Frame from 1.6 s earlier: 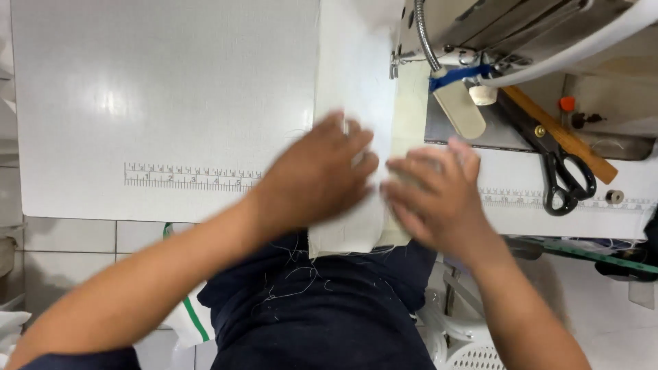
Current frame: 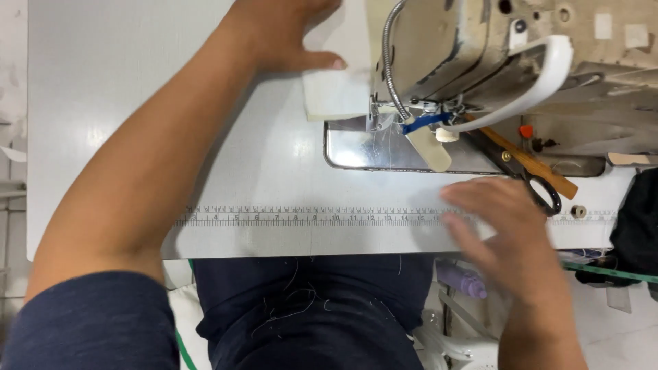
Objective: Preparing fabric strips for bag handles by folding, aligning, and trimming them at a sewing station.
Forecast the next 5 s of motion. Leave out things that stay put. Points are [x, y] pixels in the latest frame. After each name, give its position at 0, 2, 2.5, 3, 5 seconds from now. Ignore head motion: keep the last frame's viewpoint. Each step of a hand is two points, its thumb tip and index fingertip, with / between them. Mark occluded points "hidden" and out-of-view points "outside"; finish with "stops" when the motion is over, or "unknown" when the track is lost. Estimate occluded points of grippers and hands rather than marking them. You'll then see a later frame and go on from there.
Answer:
white fabric strip with cream backing: [341, 57] [238, 8] outside outside [244, 114]
black tailor's scissors: [512, 164] [512, 164] [512, 164] [512, 164] [384, 288]
left hand: [342, 66]/outside [356, 101]/[367, 76] [293, 33]/[307, 5] [242, 99]/[254, 59] [312, 238]/[281, 155]

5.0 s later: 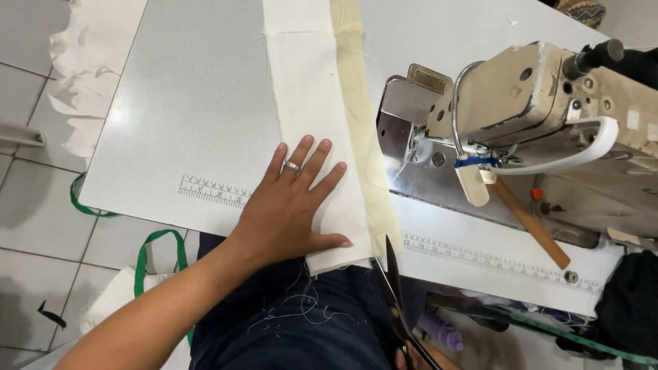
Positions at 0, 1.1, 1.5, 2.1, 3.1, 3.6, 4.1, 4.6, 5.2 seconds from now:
white fabric strip with cream backing: [321, 123] [322, 128] [324, 135] [336, 145] [356, 188] [357, 199] [357, 180] [354, 168] [355, 167]
black tailor's scissors: [397, 308] [386, 297] [381, 285] [378, 275] [382, 288] [385, 288] [377, 277] [380, 288] [380, 284]
left hand: [350, 245]/[343, 166] [348, 249]/[342, 166] [347, 262]/[345, 176] [337, 290]/[352, 220] [334, 350]/[359, 329] outside/[361, 369] [343, 241]/[339, 184] [349, 249]/[344, 205] [346, 294]/[345, 229]
right hand: [407, 335]/[398, 364] [394, 357]/[395, 361] [382, 330]/[380, 341] [380, 316]/[367, 330] [368, 317]/[347, 292] [370, 319]/[362, 331] [369, 304]/[365, 331] [368, 323]/[373, 342] [370, 314]/[366, 332]

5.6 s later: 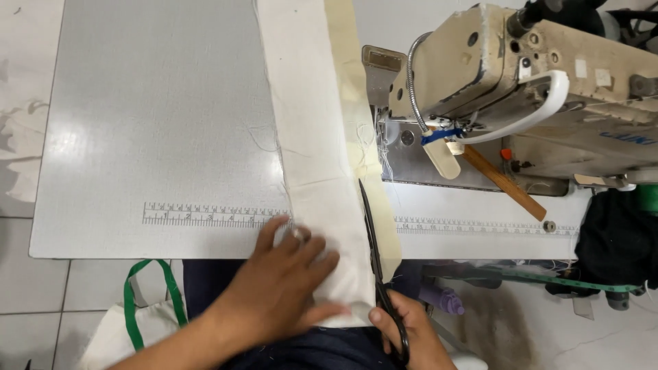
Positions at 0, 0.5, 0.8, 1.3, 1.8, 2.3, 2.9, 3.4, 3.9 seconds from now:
white fabric strip with cream backing: [324, 164] [330, 170] [327, 164] [327, 168] [320, 187] [324, 204] [326, 221] [332, 217] [343, 211]
black tailor's scissors: [377, 269] [379, 275] [377, 269] [376, 270] [374, 278] [368, 261] [377, 259] [482, 195] [485, 188]
left hand: [349, 312]/[328, 260] [338, 243]/[329, 187] [348, 284]/[329, 226] [330, 209]/[314, 117] [332, 252]/[311, 159] [336, 241]/[320, 187] [348, 272]/[339, 205] [349, 257]/[355, 199] [359, 241]/[374, 190]
right hand: [369, 309]/[372, 320] [372, 311]/[378, 326] [369, 307]/[378, 323] [369, 311]/[379, 322] [370, 333]/[377, 335] [361, 301]/[371, 315] [374, 303]/[378, 313] [497, 221]/[494, 199] [379, 196]/[378, 182]

